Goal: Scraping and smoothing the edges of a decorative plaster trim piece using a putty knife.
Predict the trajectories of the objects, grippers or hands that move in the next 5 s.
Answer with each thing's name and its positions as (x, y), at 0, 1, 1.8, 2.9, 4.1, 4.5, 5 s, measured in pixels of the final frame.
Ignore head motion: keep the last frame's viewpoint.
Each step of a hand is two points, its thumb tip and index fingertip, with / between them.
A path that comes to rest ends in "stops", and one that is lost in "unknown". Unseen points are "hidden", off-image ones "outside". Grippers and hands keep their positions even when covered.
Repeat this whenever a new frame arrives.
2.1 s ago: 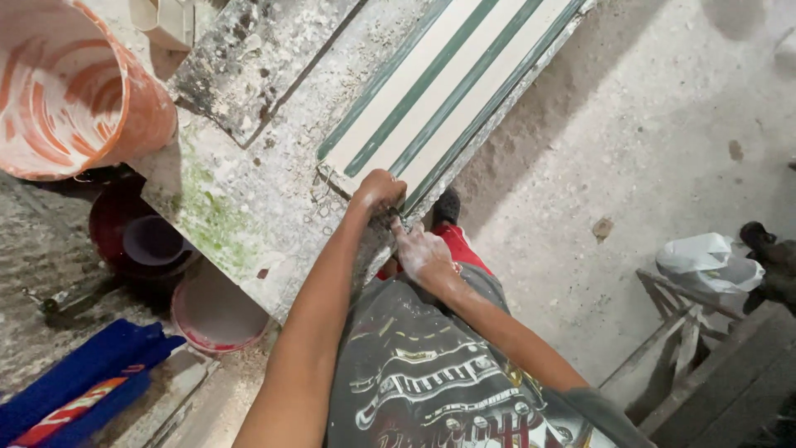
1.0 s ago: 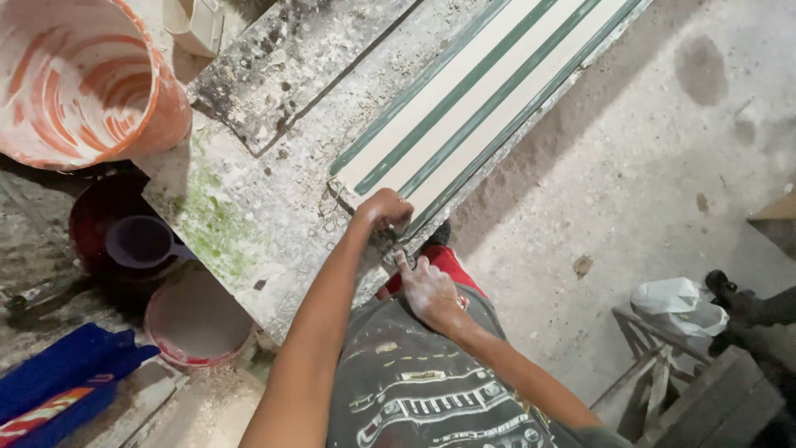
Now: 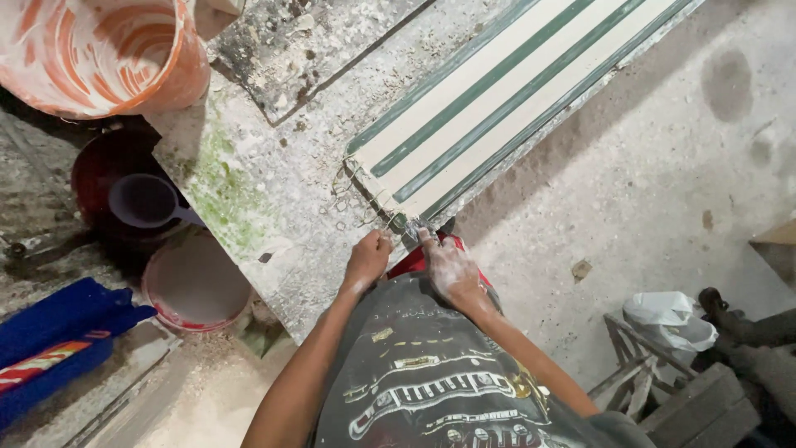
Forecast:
putty knife with a reddish handle: (419, 230) (419, 224) (405, 225) (407, 217) (399, 220) (395, 229) (390, 205)
left hand: (389, 239)/(390, 245) (420, 251)/(417, 254) (408, 262)/(411, 264) (410, 266)/(413, 258) (403, 169)/(396, 178) (407, 172)/(399, 181) (412, 167)/(402, 173)
right hand: (427, 250)/(420, 228) (428, 249)/(424, 228) (420, 251)/(409, 223) (416, 242)/(407, 213) (411, 246)/(400, 217) (409, 250)/(399, 220) (403, 230)/(393, 207)

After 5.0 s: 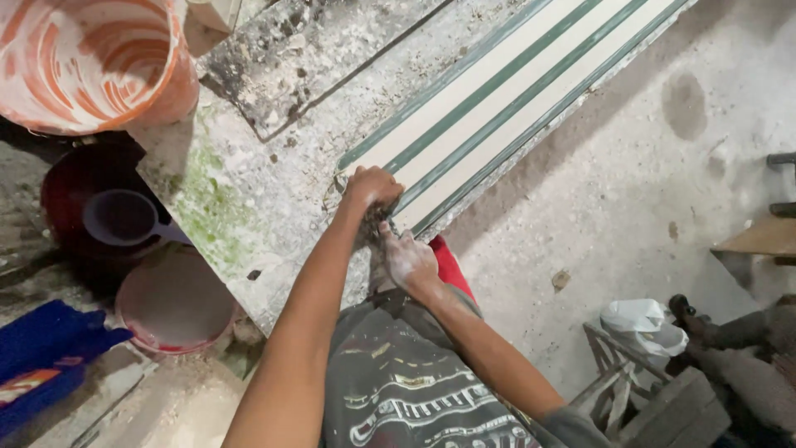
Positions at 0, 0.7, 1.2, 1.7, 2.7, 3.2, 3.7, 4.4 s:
putty knife with a reddish handle: (382, 227) (388, 239) (379, 228) (378, 225) (375, 246) (380, 257) (388, 254) (382, 262)
left hand: (402, 188)/(391, 194) (400, 200)/(395, 206) stops
right hand: (394, 251)/(385, 228) (396, 254)/(385, 231) (384, 245)/(377, 225) (384, 246)/(378, 226) (373, 256)/(369, 240) (368, 281)/(384, 267) (391, 261)/(395, 260) (389, 292)/(382, 259)

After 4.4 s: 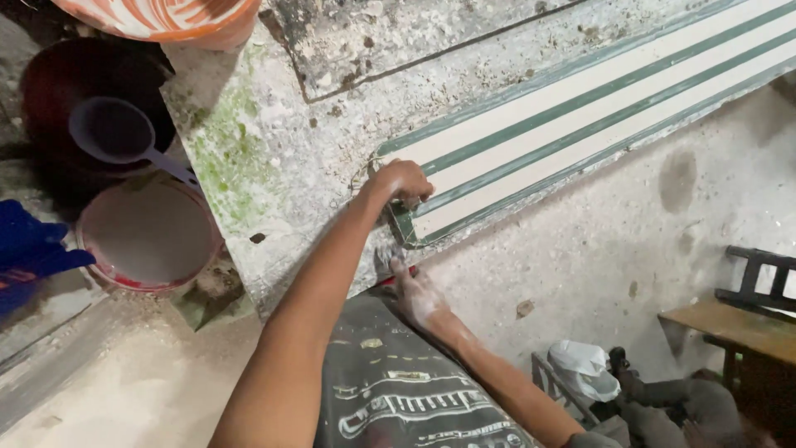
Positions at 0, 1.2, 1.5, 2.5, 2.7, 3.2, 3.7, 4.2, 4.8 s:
putty knife with a reddish handle: (392, 259) (379, 218) (375, 225) (360, 248) (364, 256) (373, 274) (424, 215) (404, 214) (403, 200)
left hand: (427, 202)/(421, 208) (425, 208)/(417, 204) (428, 211)/(419, 209) (416, 210)/(404, 206) (417, 207)/(403, 206) (393, 206)/(383, 220) (386, 209)/(383, 214) (398, 244)/(399, 235) (388, 234)/(392, 233)
right hand: (391, 291)/(392, 255) (370, 236)/(366, 226) (359, 230)/(357, 221) (367, 268)/(359, 240) (333, 244)/(330, 225) (395, 288)/(385, 263) (423, 233)/(426, 214) (405, 234)/(401, 215) (406, 220)/(403, 198)

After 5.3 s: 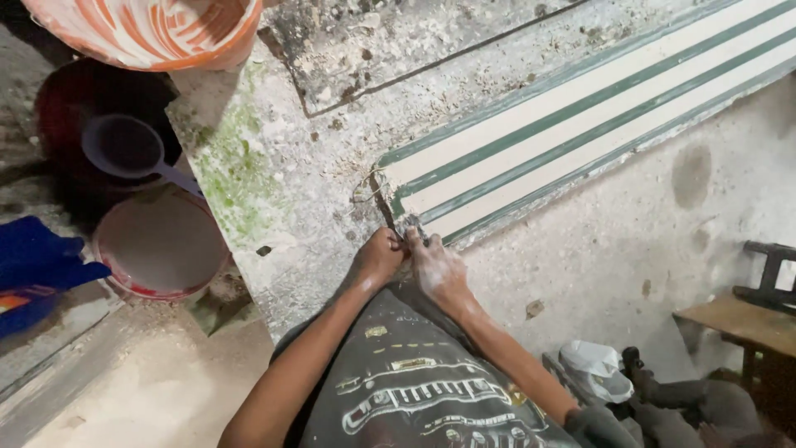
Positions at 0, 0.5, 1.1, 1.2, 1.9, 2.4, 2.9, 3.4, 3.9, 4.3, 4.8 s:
putty knife with a reddish handle: (412, 229) (403, 205) (403, 194) (406, 210) (395, 207) (396, 197) (395, 189) (391, 191) (392, 186) (392, 196) (397, 199)
left hand: (406, 244)/(398, 241) (398, 244)/(390, 238) (377, 190)/(369, 203) (381, 186)/(369, 202) (414, 158)/(402, 166) (414, 164)/(398, 172) (413, 165)/(400, 170) (413, 167)/(405, 177) (410, 172)/(402, 172) (410, 172)/(404, 175) (413, 174)/(410, 177)
right hand: (414, 245)/(407, 222) (404, 233)/(400, 205) (406, 222)/(400, 196) (412, 235)/(403, 206) (396, 223)/(393, 203) (393, 213)/(392, 194) (394, 209)/(393, 189) (393, 213)/(389, 187) (394, 207)/(392, 187) (394, 214)/(393, 194) (404, 227)/(398, 198)

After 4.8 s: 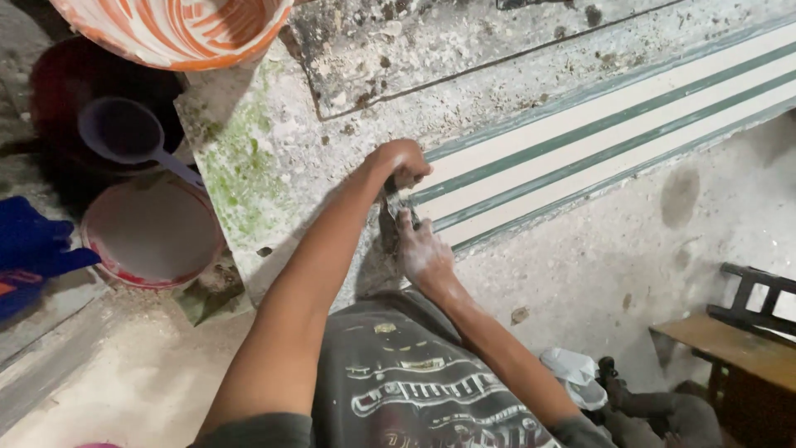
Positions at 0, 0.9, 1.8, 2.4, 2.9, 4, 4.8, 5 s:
putty knife with a reddish handle: (404, 212) (394, 197) (435, 98) (498, 214) (496, 297) (479, 231) (445, 244) (463, 232)
left hand: (420, 185)/(415, 187) (411, 158)/(395, 158) (408, 210)/(389, 216) (384, 210)/(369, 195) (397, 263)/(380, 228) (411, 269)/(401, 236) (421, 270)/(407, 239) (424, 268)/(410, 241)
right hand: (410, 240)/(405, 210) (395, 218)/(390, 189) (397, 152)/(402, 150) (487, 215)/(494, 217) (489, 300)/(488, 300) (470, 246)/(473, 229) (456, 256)/(456, 240) (457, 252)/(458, 236)

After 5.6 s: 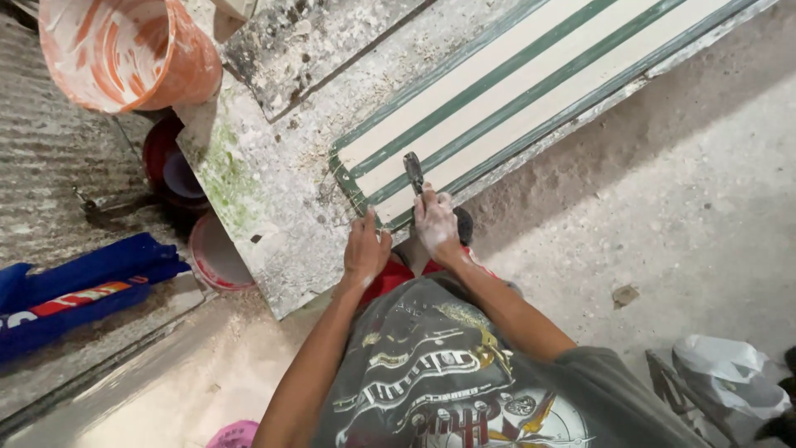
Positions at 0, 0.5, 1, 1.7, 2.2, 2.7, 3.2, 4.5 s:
putty knife with a reddish handle: (417, 182) (448, 169) (546, 108) (412, 195) (420, 196) (398, 208) (415, 216) (397, 167)
left hand: (386, 237)/(370, 214) (391, 238)/(369, 213) (389, 236)/(371, 215) (387, 234)/(370, 216) (369, 226)/(359, 207) (358, 219)/(355, 198) (363, 230)/(356, 204) (364, 249)/(353, 230)
right hand: (418, 201)/(424, 188) (447, 190)/(453, 183) (531, 133)/(536, 126) (426, 206)/(424, 193) (411, 219)/(414, 209) (387, 233)/(393, 220) (415, 232)/(422, 219) (388, 192)/(393, 183)

